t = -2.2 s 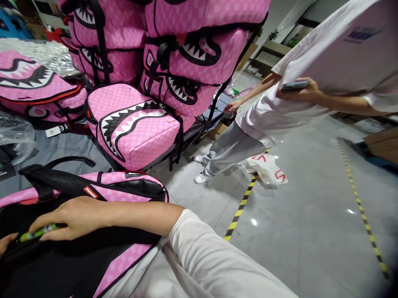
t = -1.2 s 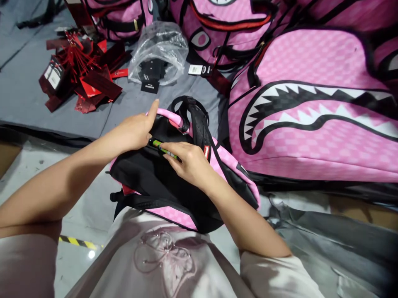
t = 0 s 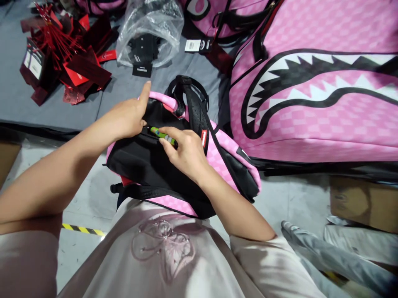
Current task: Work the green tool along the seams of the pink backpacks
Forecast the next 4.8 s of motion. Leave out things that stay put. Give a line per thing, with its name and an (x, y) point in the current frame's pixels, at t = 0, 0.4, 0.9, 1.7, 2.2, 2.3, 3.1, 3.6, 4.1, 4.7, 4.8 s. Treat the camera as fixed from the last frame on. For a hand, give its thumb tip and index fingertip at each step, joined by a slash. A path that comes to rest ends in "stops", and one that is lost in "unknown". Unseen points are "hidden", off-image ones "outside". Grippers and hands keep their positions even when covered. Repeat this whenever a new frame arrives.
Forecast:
green pen-shaped tool: (163, 136) (158, 136) (157, 135) (162, 133) (161, 132) (157, 133) (181, 103) (196, 84) (191, 125) (162, 143) (165, 141)
pink shark-mouth backpack: (180, 161) (180, 160) (181, 161) (181, 167) (180, 168) (175, 167) (158, 164) (150, 162) (161, 172) (140, 165) (141, 165)
small black card: (142, 70) (142, 70) (142, 70) (142, 70) (142, 70) (142, 70) (137, 66) (165, 15) (157, 117) (128, 141) (132, 139)
right hand: (158, 139)/(153, 131) (159, 138)/(153, 132) (158, 137)/(153, 130) (159, 135)/(155, 128) (157, 136)/(153, 131) (159, 140)/(154, 134) (145, 65)/(145, 58) (168, 25)/(167, 30) (171, 118)/(168, 119) (143, 141)/(137, 136) (148, 134)/(145, 138)

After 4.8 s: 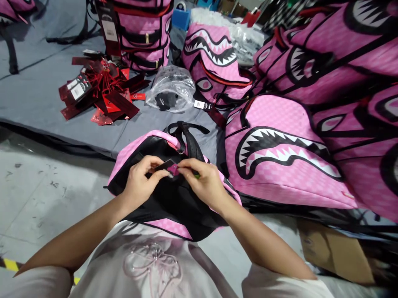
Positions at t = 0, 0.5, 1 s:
pink shark-mouth backpack: (173, 190) (166, 185) (163, 182)
small black card: (167, 167) (161, 157) hidden
left hand: (165, 169)/(159, 163) (149, 167)/(135, 144) (148, 166)/(135, 144)
right hand: (182, 167)/(178, 169) (169, 157)/(166, 160) (168, 161)/(163, 164)

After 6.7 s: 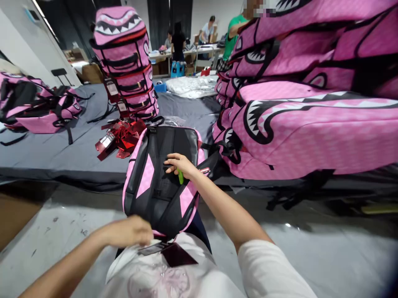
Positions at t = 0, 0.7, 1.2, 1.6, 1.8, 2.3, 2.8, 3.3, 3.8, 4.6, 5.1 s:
green pen-shaped tool: (180, 175) (195, 158) (220, 181) (205, 146) (212, 158) (203, 165) (204, 165) (200, 167) stops
pink shark-mouth backpack: (163, 180) (169, 165) (172, 170) (161, 164) (163, 173) (161, 168) (161, 161) (160, 159) stops
right hand: (166, 162)/(164, 158) (189, 152)/(184, 157) (207, 171)/(208, 170) (193, 141)/(194, 152) (203, 147)/(198, 158) (191, 157)/(194, 159) (194, 157)/(192, 163) (189, 160)/(189, 167) stops

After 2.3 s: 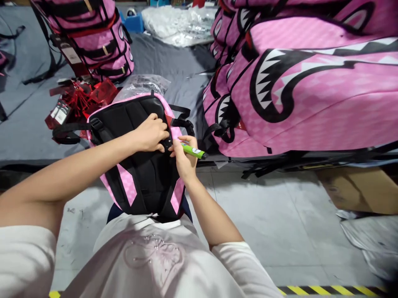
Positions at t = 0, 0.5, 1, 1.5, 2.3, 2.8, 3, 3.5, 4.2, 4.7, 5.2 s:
green pen-shaped tool: (190, 151) (191, 151) (187, 152) (187, 152) (183, 151) (187, 151) (187, 151) (187, 152) (182, 154) (199, 169) (172, 171)
pink shark-mouth backpack: (138, 156) (137, 147) (136, 143) (135, 143) (135, 140) (134, 139) (133, 139) (134, 139) (135, 155) (138, 162) (157, 178)
left hand: (164, 153)/(162, 144) (165, 150)/(162, 143) (167, 150)/(163, 149) (166, 147)/(165, 150) (165, 147)/(165, 149) (165, 148)/(164, 150) (165, 148)/(165, 150) (164, 148)/(165, 149) (161, 150)/(159, 146) (171, 159)/(163, 148) (154, 147)/(160, 121)
right hand: (176, 142)/(179, 142) (180, 140)/(177, 147) (173, 144)/(173, 151) (172, 145)/(173, 151) (171, 144)/(173, 151) (171, 145)/(173, 151) (172, 145)/(174, 151) (171, 146)/(173, 150) (172, 148)/(173, 150) (171, 155)/(165, 136) (160, 165)/(154, 156)

